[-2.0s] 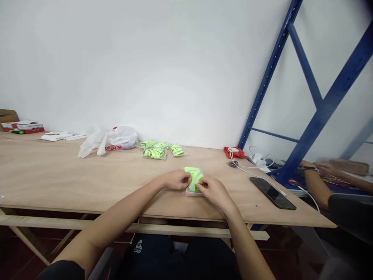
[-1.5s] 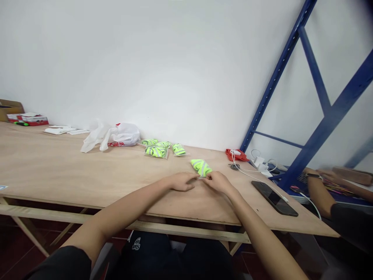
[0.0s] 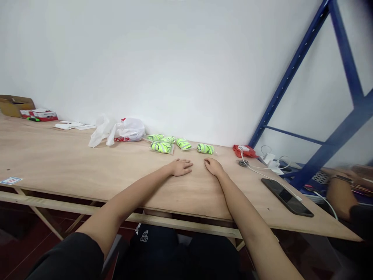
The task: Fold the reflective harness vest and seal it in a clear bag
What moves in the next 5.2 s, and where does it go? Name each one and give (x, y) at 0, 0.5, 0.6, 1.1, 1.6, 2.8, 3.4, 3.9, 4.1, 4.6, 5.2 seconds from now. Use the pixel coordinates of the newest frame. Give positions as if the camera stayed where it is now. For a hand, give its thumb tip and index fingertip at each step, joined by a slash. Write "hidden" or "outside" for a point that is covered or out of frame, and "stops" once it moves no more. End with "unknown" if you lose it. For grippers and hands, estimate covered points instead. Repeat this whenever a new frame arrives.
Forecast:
neon reflective harness vest: (161, 147) (161, 147) (161, 147) (161, 147) (161, 147) (163, 147) (164, 147) (166, 148) (168, 149) (184, 158) (198, 164)
clear plastic bag: (163, 148) (163, 148) (163, 148) (163, 148) (163, 148) (165, 148) (165, 148) (167, 149) (169, 150) (184, 159) (197, 165)
left hand: (193, 170)/(194, 165) (190, 166)/(190, 161) (189, 165)/(189, 162) (186, 158)/(187, 160) (186, 160)/(185, 164) (165, 152)/(166, 143) (161, 152)/(160, 143) (160, 151)/(160, 147) (162, 149)/(162, 150) (179, 155)/(180, 153) (191, 159)/(192, 155)

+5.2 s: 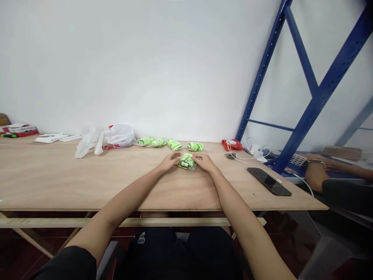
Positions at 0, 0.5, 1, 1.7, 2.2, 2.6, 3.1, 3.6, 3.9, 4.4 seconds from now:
neon reflective harness vest: (187, 162) (185, 156) (183, 158) (182, 157) (181, 156) (180, 154) (181, 153) (183, 155) (181, 158) (172, 156)
clear plastic bag: (187, 163) (185, 157) (184, 160) (183, 158) (183, 157) (181, 156) (182, 155) (183, 155) (180, 156) (171, 156)
left hand: (180, 158)/(182, 154) (182, 165)/(180, 155) (179, 165)/(180, 153) (183, 166)/(186, 160) (186, 164)/(187, 161) (188, 162)/(183, 161) (183, 158)/(180, 161) (182, 155)/(179, 158) (183, 156)/(181, 159) (186, 159)/(186, 162)
right hand: (193, 158)/(190, 157) (191, 159)/(190, 157) (197, 152)/(195, 157) (191, 158)/(191, 158) (188, 157)/(190, 160) (184, 155)/(187, 158) (184, 155)/(187, 158) (188, 159)/(184, 154) (185, 162)/(180, 154) (184, 160)/(178, 153)

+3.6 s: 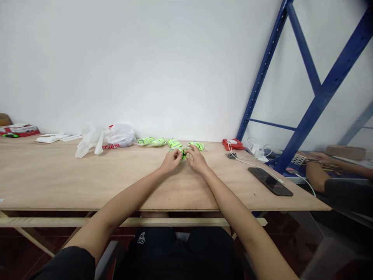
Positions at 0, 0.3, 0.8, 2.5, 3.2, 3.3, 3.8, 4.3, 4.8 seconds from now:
neon reflective harness vest: (183, 155) (181, 158) (172, 156) (195, 153) (186, 159) (187, 161) (186, 162) (181, 161) (181, 160)
clear plastic bag: (183, 155) (181, 156) (171, 156) (155, 151) stops
left hand: (182, 155)/(180, 158) (183, 156)/(181, 159) (186, 159)/(186, 162) (144, 144)/(141, 144) (180, 154)/(180, 151) (181, 155)/(182, 151) (174, 156)/(176, 152) (172, 155)/(171, 151) (171, 153)/(169, 149)
right hand: (188, 159)/(184, 153) (185, 162)/(180, 154) (184, 160)/(179, 153) (200, 154)/(199, 152) (187, 158)/(190, 146) (188, 153)/(189, 149) (199, 147)/(201, 152) (179, 164)/(180, 158) (178, 162)/(180, 159)

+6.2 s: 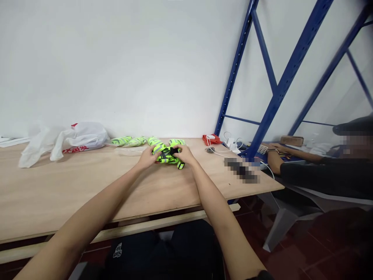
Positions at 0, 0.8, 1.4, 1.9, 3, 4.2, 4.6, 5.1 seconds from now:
neon reflective harness vest: (178, 143) (178, 143) (178, 143) (178, 143) (178, 143) (178, 143) (173, 145) (175, 153)
clear plastic bag: (179, 143) (179, 143) (179, 143) (179, 143) (179, 143) (178, 144) (173, 146) (174, 154)
neon reflective harness vest: (167, 154) (173, 156) (173, 165) (168, 162) (162, 153) (190, 138) stops
left hand: (162, 151)/(160, 149) (160, 152)/(161, 152) (174, 178)/(170, 151) (165, 161)/(163, 151) unknown
right hand: (174, 154)/(173, 149) (199, 138)/(196, 140) (169, 154)/(171, 156) (166, 151)/(167, 156) (156, 149)/(159, 142) (169, 150)/(169, 142) (171, 148)/(170, 150) (175, 149)/(180, 146)

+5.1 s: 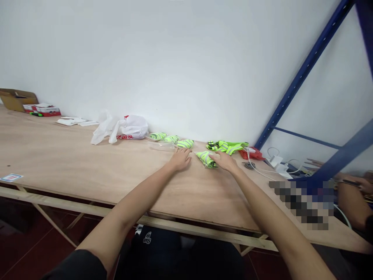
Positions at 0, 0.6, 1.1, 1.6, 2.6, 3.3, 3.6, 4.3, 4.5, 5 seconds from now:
neon reflective harness vest: (207, 159) (199, 159) (199, 158) (201, 155) (200, 154) (200, 159) (201, 159) (201, 156) (198, 156) (202, 156)
clear plastic bag: (206, 159) (197, 158) (198, 158) (201, 158) (201, 158) (201, 160) (201, 159) stops
left hand: (191, 157)/(193, 152) (193, 150)/(192, 153) (197, 152)/(193, 155) (204, 161)/(198, 163) (202, 163)/(198, 164) (198, 159)/(194, 162) (202, 159)/(199, 162) (202, 159)/(202, 157) (197, 159)/(194, 147) (197, 162)/(196, 150)
right hand: (211, 155)/(216, 153) (206, 165)/(202, 150) (202, 157)/(200, 153) (199, 164)/(200, 165) (201, 164)/(202, 167) (211, 158)/(212, 160) (205, 159)/(202, 157) (203, 161)/(204, 159) (201, 162)/(204, 159) (204, 161)/(207, 158)

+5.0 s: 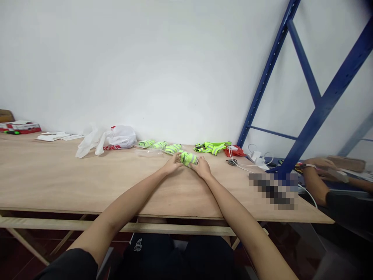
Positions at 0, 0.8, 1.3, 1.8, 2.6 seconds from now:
neon reflective harness vest: (188, 159) (189, 159) (198, 155) (190, 156) (219, 153)
clear plastic bag: (187, 159) (187, 160) (193, 156) (186, 155) (179, 157)
left hand: (184, 164)/(182, 153) (180, 154)/(176, 156) (184, 157)/(180, 158) (182, 156)/(180, 163) (171, 151)/(163, 160)
right hand: (190, 163)/(193, 160) (194, 160)/(193, 157) (202, 157)/(202, 155) (195, 161)/(196, 156) (225, 152)/(222, 154)

